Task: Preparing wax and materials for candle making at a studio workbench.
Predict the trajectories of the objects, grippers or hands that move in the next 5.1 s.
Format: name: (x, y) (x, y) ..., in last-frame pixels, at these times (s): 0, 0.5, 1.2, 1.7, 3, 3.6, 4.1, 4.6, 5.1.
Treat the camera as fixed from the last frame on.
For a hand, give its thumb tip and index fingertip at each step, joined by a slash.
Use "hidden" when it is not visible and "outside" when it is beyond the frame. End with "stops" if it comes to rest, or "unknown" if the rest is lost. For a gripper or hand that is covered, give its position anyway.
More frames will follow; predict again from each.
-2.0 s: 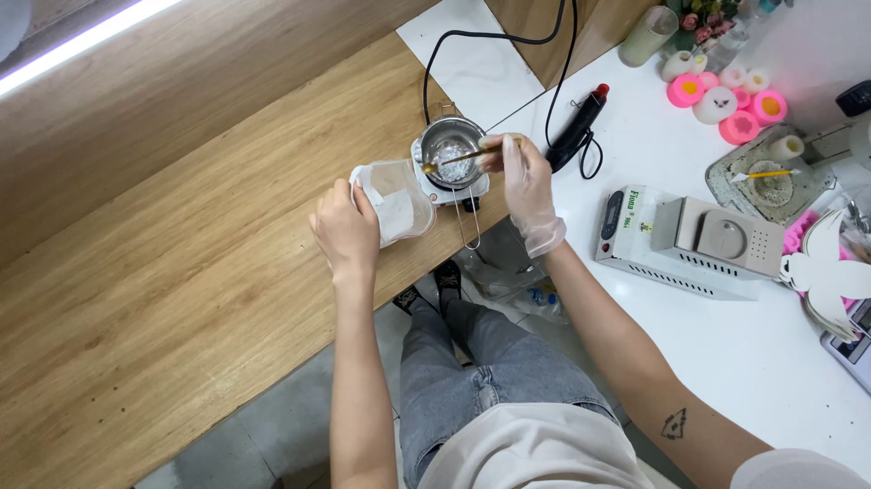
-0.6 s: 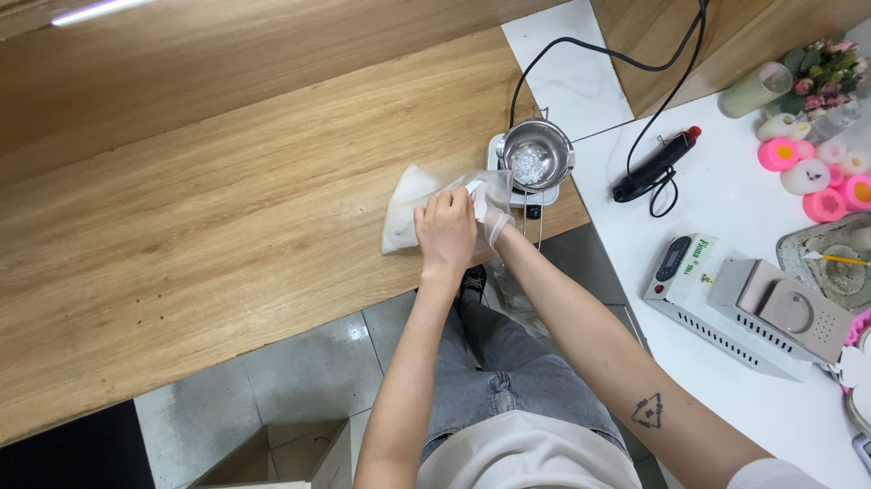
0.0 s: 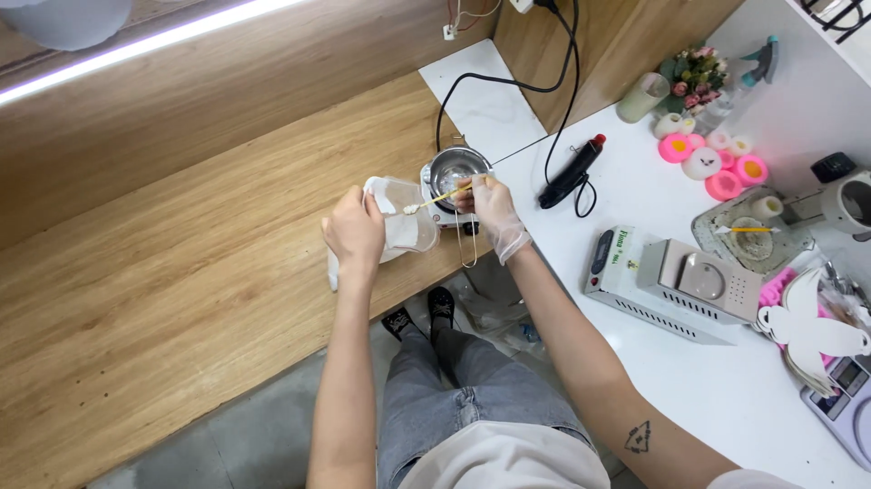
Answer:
clear plastic bag of white wax: (386, 224) (397, 217) (375, 209) (346, 204) (388, 227) (398, 218) (391, 216) (348, 211) (350, 213)
small gold spoon: (441, 197) (484, 161) (399, 200) hidden (425, 209) (483, 168) (430, 202) hidden hidden
left hand: (370, 191)/(367, 206) (366, 191)/(364, 207) (376, 195)/(371, 206) (392, 199)/(387, 204) (377, 195)/(373, 205) (369, 192)/(367, 205) (371, 193)/(368, 204) (394, 199)/(387, 202) (386, 192)/(378, 202)
right hand: (477, 173)/(459, 184) (495, 161)/(487, 161) (401, 198)/(396, 200) (389, 210)/(380, 216) (458, 189)/(439, 200) (505, 170)/(495, 167) (459, 186)/(444, 191) (384, 224)/(381, 205) (389, 221)/(385, 209)

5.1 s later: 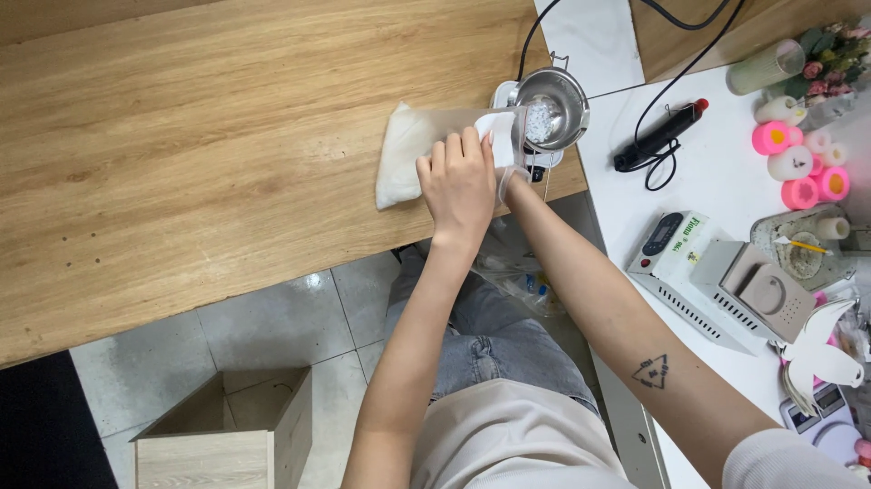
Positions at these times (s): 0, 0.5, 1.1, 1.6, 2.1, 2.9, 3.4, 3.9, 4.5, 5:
clear plastic bag of white wax: (435, 152) (438, 157) (437, 150) (438, 151) (439, 149) (477, 177) (489, 181) (480, 174) (440, 155) (442, 153)
small gold spoon: hidden hidden hidden hidden hidden (539, 158) (606, 152) (551, 153) hidden hidden
small white paper piece: (497, 134) (502, 132) (500, 129) (496, 131) (493, 133) (479, 132) (480, 134) (479, 135) (485, 133) (487, 130)
left hand: (486, 138)/(474, 148) (484, 157)/(477, 135) (504, 139)/(479, 127) (488, 155)/(485, 145) (488, 159)/(486, 147) (476, 147)/(465, 143) (478, 148)/(468, 144) (478, 147)/(468, 147) (489, 150)/(482, 144) (490, 147)/(485, 141)
right hand: (454, 161)/(452, 144) (514, 183)/(504, 172) (466, 140)/(455, 138) (463, 149)/(458, 147) (463, 154)/(454, 151) (589, 147)/(563, 151) (631, 156)/(611, 150) (597, 149)/(572, 147) (457, 148)/(448, 143) (459, 146)/(451, 144)

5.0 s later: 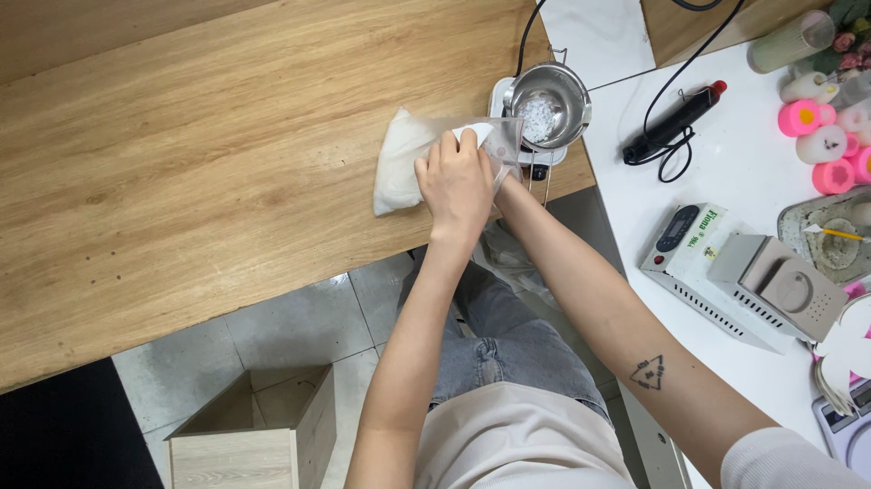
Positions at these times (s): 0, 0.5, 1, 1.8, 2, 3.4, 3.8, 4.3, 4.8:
clear plastic bag of white wax: (430, 159) (448, 170) (479, 181) (483, 183) (476, 180) (449, 181) (481, 187) (494, 190) (495, 178)
small gold spoon: hidden (481, 151) (540, 155) (584, 141) (521, 159) (500, 162) (543, 169) (601, 142) (530, 166)
left hand: (479, 150)/(473, 144) (472, 148)/(463, 149) (467, 151)/(457, 152) (467, 153)/(458, 156) (469, 154)/(459, 155) (476, 154)/(468, 152) (468, 154)/(459, 157) (474, 157)/(465, 158) (476, 152)/(466, 158)
right hand: (457, 148)/(449, 146) (492, 139)/(474, 151) (596, 135)/(567, 144) (641, 128)/(612, 130) (555, 149)/(531, 150) (516, 154)/(497, 162) (599, 154)/(571, 160) (627, 143)/(608, 135) (564, 157)/(543, 159)

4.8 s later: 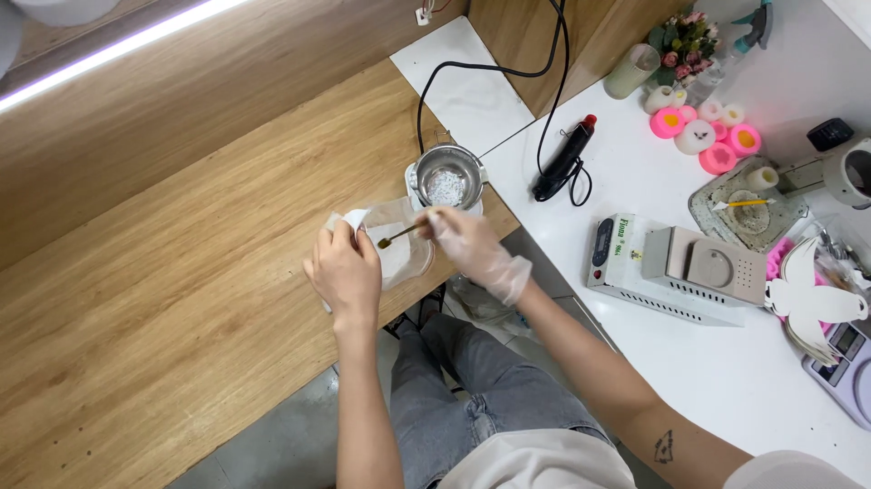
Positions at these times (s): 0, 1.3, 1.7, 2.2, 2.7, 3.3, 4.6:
clear plastic bag of white wax: (385, 247) (372, 247) (389, 251) (394, 257) (390, 255) (367, 240) (372, 246)
small gold spoon: (408, 230) (391, 233) (419, 227) (478, 188) (481, 181) (383, 221) (397, 234)
right hand: (431, 215)/(420, 220) (411, 213)/(397, 226) (453, 200)/(435, 212) (520, 167)/(498, 176) (501, 179)/(489, 177) (377, 222)/(377, 226) (419, 215)/(405, 227)

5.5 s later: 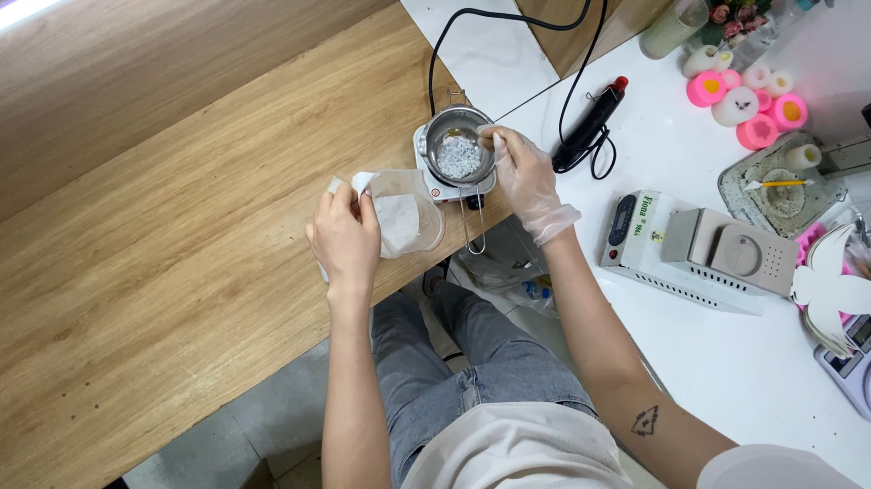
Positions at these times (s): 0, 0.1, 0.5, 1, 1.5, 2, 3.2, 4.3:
clear plastic bag of white wax: (392, 217) (392, 217) (380, 217) (364, 221) (360, 221) (376, 221) (384, 216) (349, 227)
small gold spoon: (476, 134) (478, 134) (391, 202) (396, 204) (400, 205) (404, 206) (433, 181) hidden
small white paper piece: (363, 181) (363, 180) (367, 187) (369, 191) (375, 192) (369, 189) (352, 180) (388, 204)
left hand: (365, 195)/(360, 206) (365, 195)/(360, 206) (369, 201)/(363, 209) (373, 206)/(367, 207) (377, 207)/(369, 204) (370, 203)/(364, 209) (357, 194)/(352, 202) (392, 219)/(384, 216)
right hand: (500, 135)/(489, 130) (498, 138)/(489, 133) (409, 199)/(397, 196) (377, 197)/(378, 202) (369, 209)/(365, 205) (432, 189)/(413, 199) (480, 166)/(461, 170) (384, 228)/(377, 214)

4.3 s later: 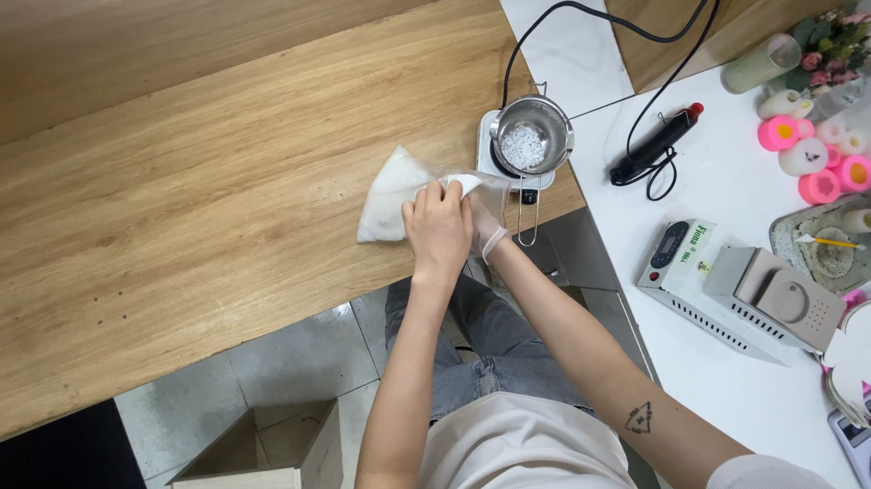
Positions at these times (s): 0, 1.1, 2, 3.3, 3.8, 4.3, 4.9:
clear plastic bag of white wax: (422, 198) (464, 217) (462, 214) (432, 185) (458, 193) (471, 174) (464, 171)
small gold spoon: hidden (572, 181) (496, 212) (478, 210) (511, 206) (605, 149) (599, 137)
small white paper piece: (464, 183) (455, 170) (452, 176) (461, 171) (454, 151) (451, 140) (437, 134)
left hand: (465, 200)/(458, 194) (456, 183)/(448, 187) (455, 191)/(446, 195) (460, 181)/(452, 187) (457, 159)/(448, 172) (451, 143)/(442, 158) (440, 143)/(431, 161)
right hand: (441, 209)/(436, 194) (633, 176)/(602, 178) (527, 208)/(507, 206) (491, 204)/(474, 212) (564, 199)/(537, 203) (659, 165)/(630, 161) (633, 149)/(615, 140)

